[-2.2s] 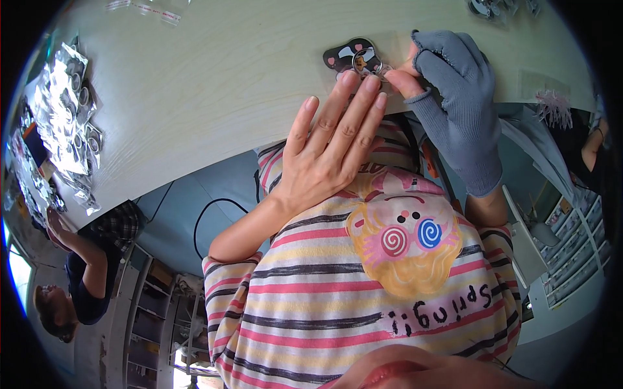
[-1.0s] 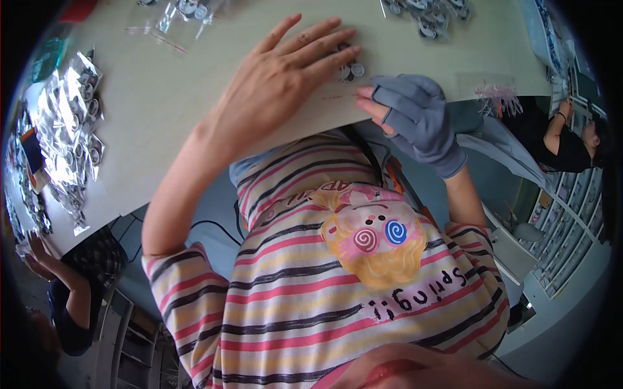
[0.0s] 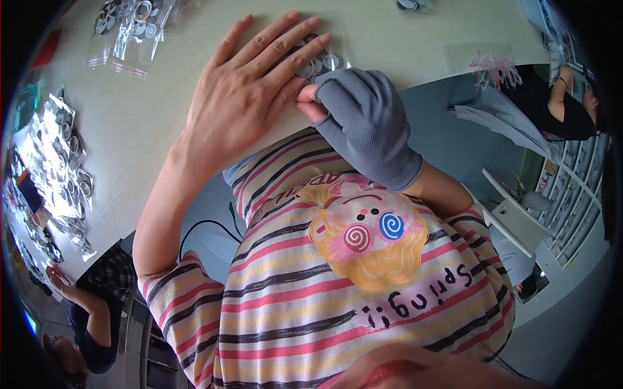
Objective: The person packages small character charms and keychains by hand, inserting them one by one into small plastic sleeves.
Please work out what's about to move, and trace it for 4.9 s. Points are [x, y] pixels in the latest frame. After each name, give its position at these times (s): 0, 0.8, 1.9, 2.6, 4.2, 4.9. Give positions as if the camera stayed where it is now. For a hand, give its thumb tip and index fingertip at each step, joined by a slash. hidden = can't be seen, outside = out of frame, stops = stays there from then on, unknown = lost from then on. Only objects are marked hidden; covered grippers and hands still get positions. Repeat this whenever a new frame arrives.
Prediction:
panda keychain in clear sleeve: [316, 58] [296, 75] [310, 74] [313, 79] hidden [361, 24]
right hand: [305, 109]/[310, 97] [454, 74]/[465, 76] [353, 108]/[350, 96] [345, 84]/[354, 79] [323, 4]/outside [319, 94]/[315, 76]

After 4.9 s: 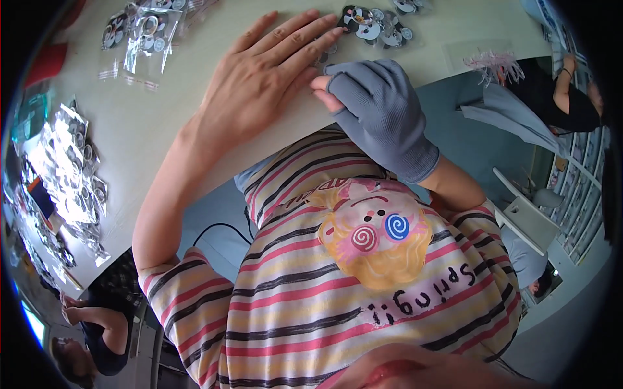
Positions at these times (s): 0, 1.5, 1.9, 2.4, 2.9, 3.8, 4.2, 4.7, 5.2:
panda keychain in clear sleeve: [324, 53] [312, 63] [310, 89] [290, 88] [308, 84] [306, 83] [306, 83] [309, 81] [400, 25]
left hand: [312, 72]/[343, 32] [297, 112]/[310, 92] [298, 144]/[303, 123] [287, 132]/[275, 115] [287, 129]/[261, 106] [281, 127]/[254, 110] [327, 148]/[335, 112] [327, 150]/[325, 97] [305, 142]/[275, 96]
right hand: [322, 100]/[317, 82] [359, 100]/[354, 86] [357, 127]/[345, 115] [333, 88]/[329, 80] [341, 90]/[327, 70] [336, 86]/[327, 48] [339, 87]/[328, 46] [350, 89]/[346, 54] [353, 124]/[349, 74]

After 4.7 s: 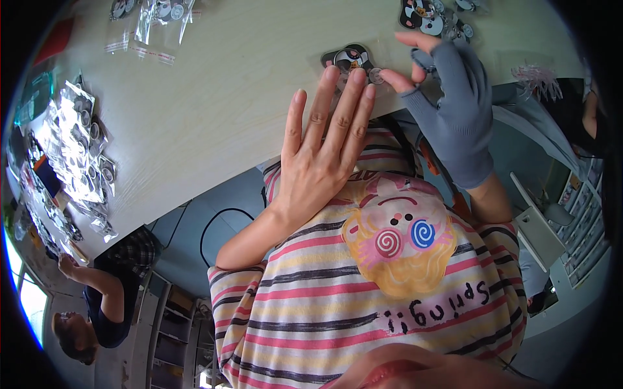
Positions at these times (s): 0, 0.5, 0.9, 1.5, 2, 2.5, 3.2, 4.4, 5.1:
panda keychain in clear sleeve: [349, 64] [459, 24] stops
panda keychain in clear sleeve: hidden hidden hidden [388, 16] [394, 20] [370, 20] [380, 66] [375, 56] [381, 51]
left hand: [357, 137]/[363, 84] [336, 128]/[313, 78] outside [382, 34]/[413, 2] [379, 35]/[415, 6] [352, 33]/[403, 6] [335, 140]/[351, 105] [347, 85]/[341, 76] [348, 115]/[355, 85]
right hand: [392, 79]/[392, 41] [393, 119]/[399, 66] outside [419, 81]/[415, 61] [379, 81]/[385, 75] [505, 79]/[507, 84] [406, 115]/[393, 103] [413, 70]/[400, 29] [413, 93]/[409, 71]

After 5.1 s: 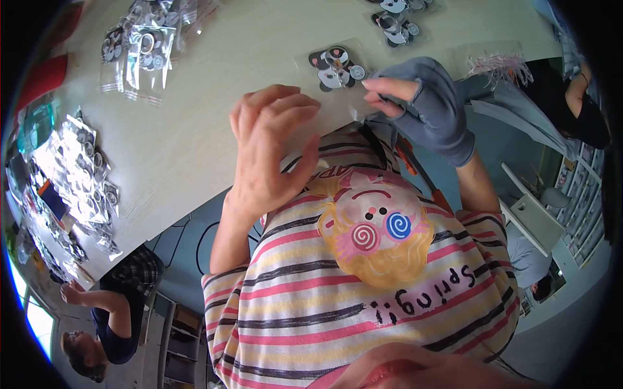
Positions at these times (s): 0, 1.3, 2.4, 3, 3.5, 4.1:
bunch of bagged panda keychains: [399, 7] [399, 7] [399, 7] outside hidden hidden
left hand: [313, 130]/[312, 104] [310, 130]/[321, 100] [319, 134]/[337, 90] outside [203, 6]/outside [167, 108]/[158, 84]
right hand: [373, 102]/[361, 83] [366, 77]/[352, 44] [361, 97]/[351, 60] outside unknown

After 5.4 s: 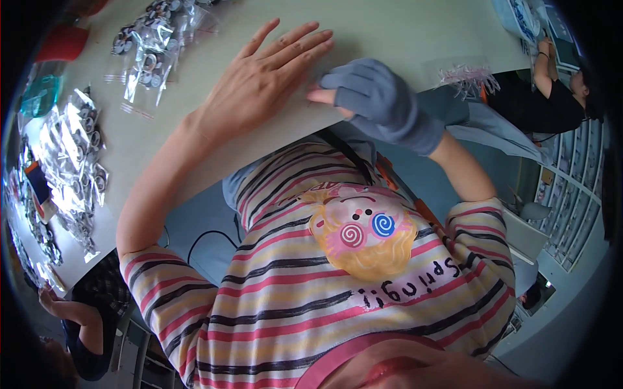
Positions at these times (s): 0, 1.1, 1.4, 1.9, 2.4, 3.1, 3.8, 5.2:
panda keychain in clear sleeve: [317, 70] [301, 70] [296, 70] [292, 88] [299, 103] [304, 107] [311, 106] hidden
left hand: [302, 76]/[331, 41] [302, 92]/[328, 50] [288, 98]/[325, 58] [289, 161]/[297, 135] [291, 146]/[288, 129] [291, 147]/[276, 124] [313, 161]/[317, 126] [285, 129]/[307, 89]
right hand: [338, 107]/[311, 92] [320, 114]/[318, 102] [422, 97]/[424, 94] [356, 124]/[333, 121] [332, 129]/[334, 117] [339, 112]/[349, 105] [341, 114]/[349, 105] [368, 95]/[342, 72]

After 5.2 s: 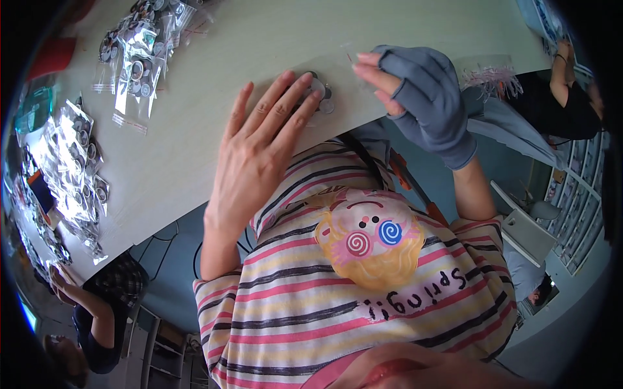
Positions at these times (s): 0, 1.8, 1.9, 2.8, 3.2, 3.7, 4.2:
panda keychain in clear sleeve: [313, 94] [312, 67] [313, 66] [340, 63] [339, 58] [338, 61] [330, 65]
left hand: [291, 131]/[315, 87] [296, 160]/[303, 120] [297, 159]/[301, 117] [324, 125]/[336, 75] [327, 141]/[343, 78] [327, 152]/[343, 83] [313, 143]/[336, 84]
right hand: [384, 94]/[356, 70] [338, 144]/[326, 124] [331, 142]/[319, 120] [393, 103]/[394, 70] [353, 129]/[355, 120] [347, 138]/[354, 125] [355, 152]/[361, 140]

